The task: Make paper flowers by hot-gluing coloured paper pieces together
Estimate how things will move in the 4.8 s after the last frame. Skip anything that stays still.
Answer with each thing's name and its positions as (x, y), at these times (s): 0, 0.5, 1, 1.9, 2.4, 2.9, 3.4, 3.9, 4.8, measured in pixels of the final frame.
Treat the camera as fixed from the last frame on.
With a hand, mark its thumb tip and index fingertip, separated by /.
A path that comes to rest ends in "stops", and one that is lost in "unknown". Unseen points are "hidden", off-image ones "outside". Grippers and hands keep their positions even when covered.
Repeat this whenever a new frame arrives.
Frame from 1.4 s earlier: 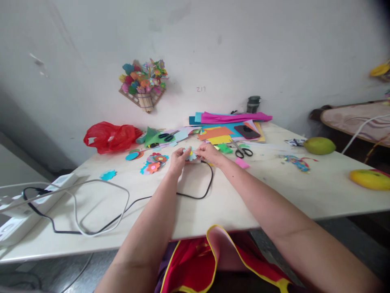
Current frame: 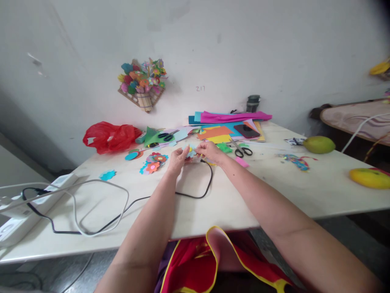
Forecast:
right hand: (193, 151)/(197, 153) (193, 151)/(197, 153) (197, 141)/(199, 149) (189, 152)/(195, 155) (190, 150)/(194, 155) (191, 149)/(196, 153) (192, 149)/(195, 152) (192, 149)/(196, 154) (195, 150)/(193, 149)

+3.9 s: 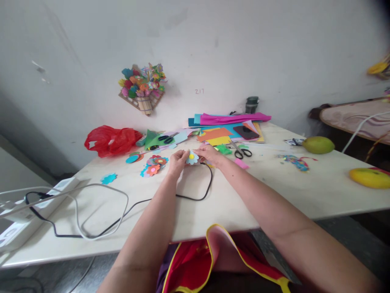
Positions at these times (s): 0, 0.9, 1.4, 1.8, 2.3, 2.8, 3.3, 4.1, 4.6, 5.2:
right hand: (192, 151)/(196, 156) (195, 153)/(193, 151) (195, 155)/(191, 153) (196, 153)/(192, 153) (195, 153)/(192, 153) (196, 157)/(198, 157) (198, 152)/(198, 152) (195, 154)/(193, 157) (197, 153)/(194, 156) (203, 144)/(201, 146)

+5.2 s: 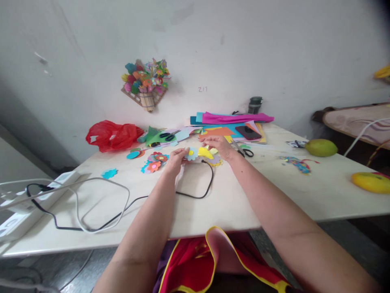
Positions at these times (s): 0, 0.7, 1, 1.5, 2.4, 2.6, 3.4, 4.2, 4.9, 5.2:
right hand: (205, 142)/(203, 145) (196, 152)/(195, 152) (197, 152)/(195, 154) (201, 147)/(200, 150) (197, 153)/(197, 153) (197, 154)/(196, 153) (193, 150)/(196, 153) (201, 144)/(204, 146) (200, 142)/(202, 147) (194, 148)/(200, 151)

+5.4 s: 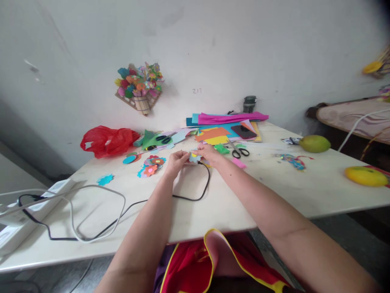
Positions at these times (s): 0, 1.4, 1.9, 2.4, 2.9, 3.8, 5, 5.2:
light blue paper flower with yellow centre: (194, 156) (193, 153) (193, 153) (192, 149) (176, 154) (150, 162) stops
right hand: (189, 151)/(198, 153) (192, 147)/(195, 152) (192, 148)/(194, 152) (189, 153)/(192, 156) (208, 134)/(211, 143) (201, 144)/(204, 148) (190, 152)/(196, 155) (192, 151)/(197, 154)

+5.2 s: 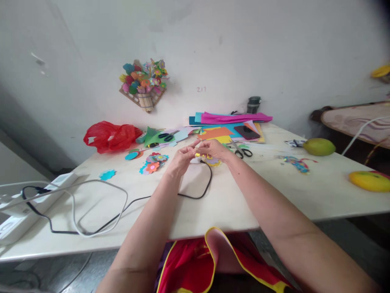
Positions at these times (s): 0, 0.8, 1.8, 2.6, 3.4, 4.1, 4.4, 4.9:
clear bag of yellow pieces: (200, 155) (200, 155) (200, 155) (200, 155) (207, 149) stops
left hand: (198, 151)/(194, 155) (198, 148)/(199, 151) (173, 143)/(175, 150) (185, 149)/(185, 155) (190, 151)/(190, 151) (197, 157)/(193, 146) (196, 155)/(193, 147) (194, 153)/(192, 147)
right hand: (196, 149)/(200, 152) (214, 145)/(212, 144) (215, 156)/(214, 156) (216, 156)/(216, 155) (213, 152)/(212, 152) (207, 147)/(206, 148) (207, 146)/(207, 149) (207, 150)/(208, 149)

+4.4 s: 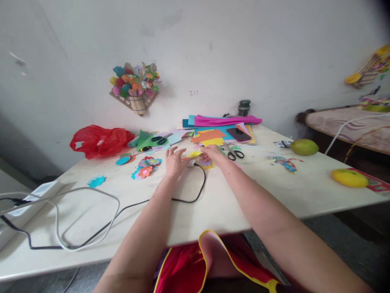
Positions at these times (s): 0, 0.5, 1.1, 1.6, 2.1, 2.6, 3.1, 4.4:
clear bag of yellow pieces: (194, 153) (195, 153) (195, 153) (192, 149) (186, 150) stops
right hand: (200, 149)/(200, 151) (200, 153)/(201, 152) (200, 154)/(201, 151) (200, 149)/(199, 146) (192, 150)/(191, 149) (192, 154)/(191, 150) stops

